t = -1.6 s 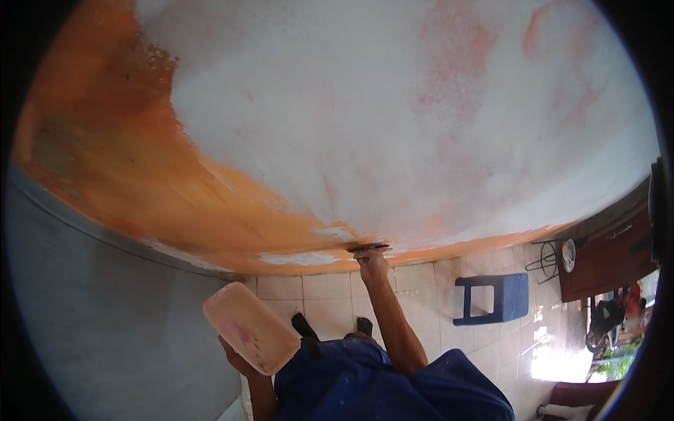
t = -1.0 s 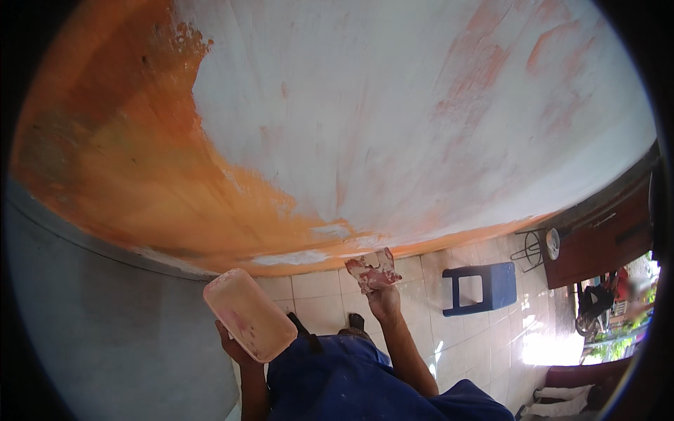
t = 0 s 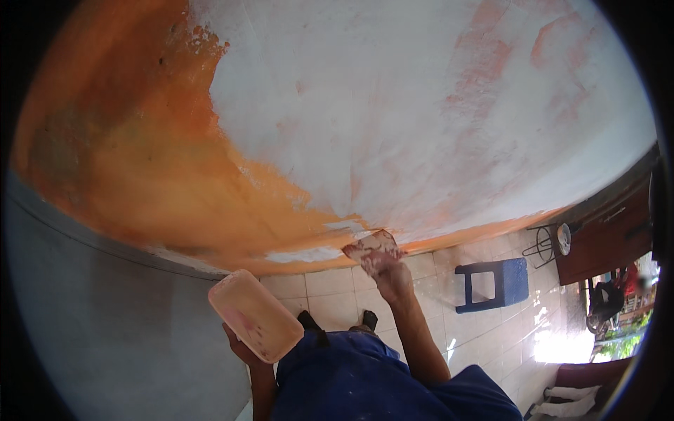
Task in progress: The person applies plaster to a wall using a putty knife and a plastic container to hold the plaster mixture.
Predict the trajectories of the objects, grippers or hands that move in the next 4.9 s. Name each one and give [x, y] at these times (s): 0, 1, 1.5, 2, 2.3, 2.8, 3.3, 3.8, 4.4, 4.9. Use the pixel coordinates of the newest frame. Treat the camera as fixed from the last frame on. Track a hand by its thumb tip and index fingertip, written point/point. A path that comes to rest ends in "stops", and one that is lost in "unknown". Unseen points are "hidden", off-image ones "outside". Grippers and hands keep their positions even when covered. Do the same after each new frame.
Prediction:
pink plastic container: [256, 317] [251, 315] [251, 313] [253, 311] [256, 306] [257, 309] [255, 310] [257, 312] [269, 313] [281, 321]
red plaster-covered putty knife: [374, 252] [369, 246] [374, 258] [396, 222] [377, 270] [391, 223] [375, 266] [398, 230] [389, 245] [407, 248]
left hand: [232, 323]/[236, 305] [220, 324]/[231, 304] [224, 319]/[231, 302] [227, 318]/[234, 301] [233, 313]/[237, 296] [229, 317]/[236, 299] [229, 317]/[234, 299] [232, 321]/[236, 303] [243, 323]/[246, 303] [260, 332]/[260, 313]
right hand: [379, 262]/[374, 252] [373, 261]/[366, 250] [372, 254]/[371, 248] [402, 226]/[396, 225] [377, 268]/[373, 263] [394, 231]/[387, 226] [373, 270]/[373, 265] [399, 230]/[393, 225] [384, 249]/[380, 243] [412, 264]/[404, 251]

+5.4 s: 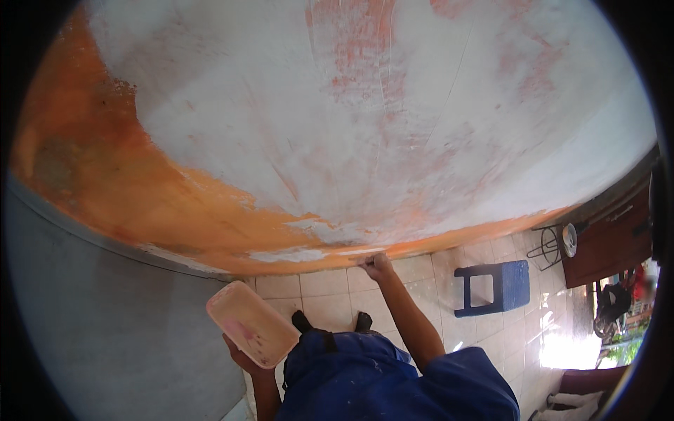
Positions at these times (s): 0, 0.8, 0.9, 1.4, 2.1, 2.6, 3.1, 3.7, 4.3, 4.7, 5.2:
pink plastic container: [253, 324] [244, 332] [240, 336] [233, 336] [240, 330] [232, 335] [230, 343] [239, 334] [233, 337] stops
red plaster-covered putty knife: [370, 258] [359, 242] [355, 233] [358, 272] [361, 267] [368, 228] [352, 231] [365, 264] [361, 275] [357, 240] [357, 234]
left hand: [230, 335]/[234, 317] [222, 344]/[223, 327] [218, 349]/[218, 331] [212, 349]/[216, 331] [216, 343]/[222, 323] [213, 346]/[218, 329] [209, 355]/[213, 338] [218, 347]/[220, 330] [214, 352]/[219, 333] [214, 355]/[214, 337] [211, 349]/[213, 329]
right hand: [365, 262]/[361, 254] [351, 246]/[350, 247] [352, 227]/[350, 226] [353, 272]/[351, 269] [357, 272]/[355, 264] [373, 237]/[366, 232] [352, 223]/[345, 221] [361, 267]/[358, 266] [358, 276]/[354, 268] [362, 259]/[355, 247] [355, 241]/[353, 232]

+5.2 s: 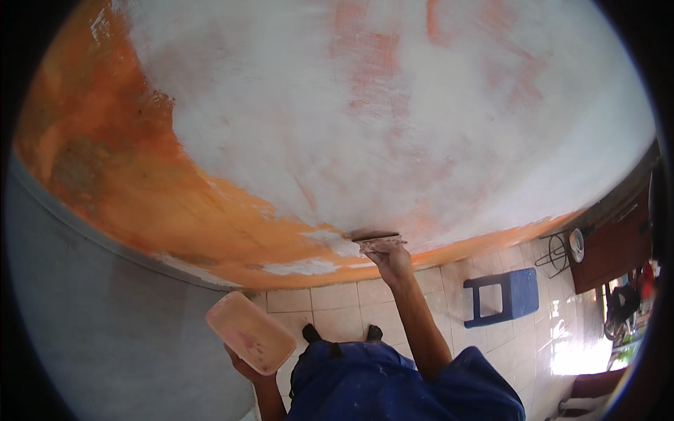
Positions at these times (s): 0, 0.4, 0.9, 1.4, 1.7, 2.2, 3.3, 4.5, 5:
pink plastic container: [251, 333] [253, 335] [252, 336] [251, 336] [256, 336] [256, 343] [257, 336] [239, 346] [248, 336]
red plaster-covered putty knife: [381, 243] [381, 282] [393, 249] [393, 247] [404, 266] [403, 252] [380, 282] [393, 251] [384, 273]
left hand: [230, 346]/[233, 327] [230, 349]/[236, 329] [230, 346]/[235, 329] [228, 347]/[235, 328] [235, 351]/[239, 333] [238, 357]/[240, 339] [238, 351]/[240, 334] [231, 361]/[220, 346] [228, 347]/[232, 331]
right hand: [379, 249]/[377, 241] [377, 288]/[374, 283] [395, 273]/[388, 260] [393, 249]/[387, 245] [406, 280]/[402, 269] [405, 261]/[400, 252] [381, 295]/[377, 285] [397, 265]/[393, 257] [388, 274]/[382, 274]

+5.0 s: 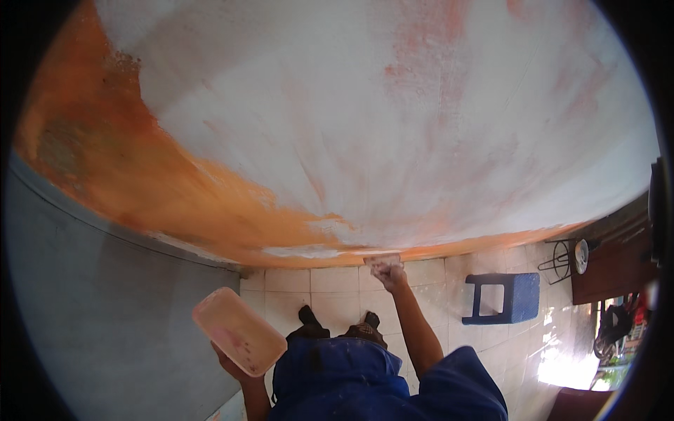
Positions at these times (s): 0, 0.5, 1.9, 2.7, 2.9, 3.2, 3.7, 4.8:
pink plastic container: [239, 332] [231, 330] [223, 314] [212, 312] [209, 306] [210, 307] [203, 312] [210, 310]
red plaster-covered putty knife: [383, 264] [393, 261] [352, 275] [350, 212] [348, 261] [330, 226] [339, 253] [325, 284]
left hand: [219, 343]/[222, 326] [210, 345]/[214, 325] [209, 324]/[209, 308] [200, 322]/[201, 305] [196, 315]/[194, 300] [195, 318]/[198, 301] [189, 321]/[191, 304] [190, 320]/[197, 303]
right hand: [387, 265]/[380, 265] [393, 290]/[390, 268] [357, 287]/[350, 281] [367, 217]/[352, 212] [355, 284]/[348, 267] [341, 220]/[337, 223] [350, 279]/[338, 270] [338, 312]/[332, 296]

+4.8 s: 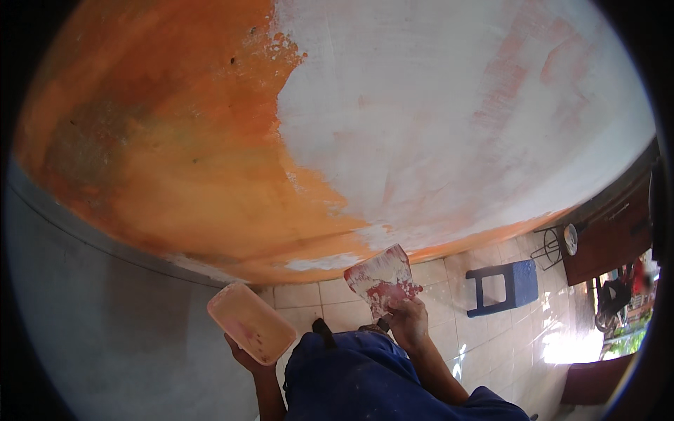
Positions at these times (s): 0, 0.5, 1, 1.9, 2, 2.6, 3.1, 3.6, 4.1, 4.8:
pink plastic container: [252, 323] [259, 319] [256, 316] [261, 329] [265, 333] [220, 348] [220, 343] [211, 342] [218, 340] [214, 317]
red plaster-covered putty knife: [381, 280] [388, 269] [459, 21] [199, 84] [216, 131] [229, 28] outside [267, 217] outside hidden
left hand: [230, 336]/[236, 317] [231, 327]/[241, 308] [225, 323]/[238, 298] [230, 342]/[241, 314] [233, 347]/[243, 319] [198, 361]/[201, 337] [196, 355]/[204, 336] [189, 351]/[191, 327] [196, 350]/[200, 327] [188, 328]/[197, 307]
right hand: [397, 304]/[388, 291] [400, 292]/[395, 287] [474, 148]/[496, 31] [209, 133]/[188, 89] [229, 168]/[205, 126] [226, 99]/[216, 39] outside [299, 243]/[290, 208] [419, 67]/[362, 14] unknown

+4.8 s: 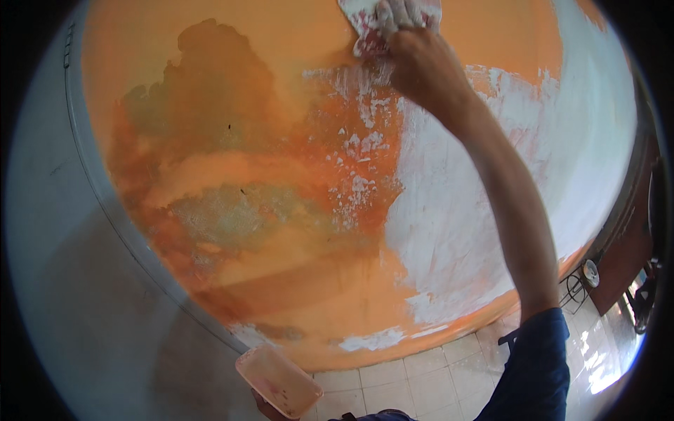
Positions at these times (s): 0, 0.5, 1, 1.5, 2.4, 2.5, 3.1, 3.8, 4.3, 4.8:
pink plastic container: [279, 382] [287, 384] [284, 397] [291, 399] [275, 388] [274, 394] [276, 404] [278, 395] [289, 397] [276, 403]
red plaster-covered putty knife: [385, 16] outside [485, 12] [349, 54] [296, 233] [301, 256] [302, 231] [293, 92] [304, 3] [302, 265]
left hand: [253, 389]/[260, 374] [262, 391]/[267, 377] [258, 409]/[263, 393] [264, 406]/[275, 390] [248, 397]/[253, 377] [249, 406]/[252, 387] [249, 414]/[254, 396] [253, 406]/[256, 389] [260, 409]/[266, 391] [248, 413]/[254, 392]
right hand: [402, 57]/[393, 48] [416, 8]/outside [518, 55]/[498, 51] [371, 83]/[356, 72] [294, 265]/[286, 239] [307, 287]/[296, 265] [325, 233]/[330, 225] [311, 55]/[321, 50] [359, 19]/[349, 17] [332, 288]/[329, 272]

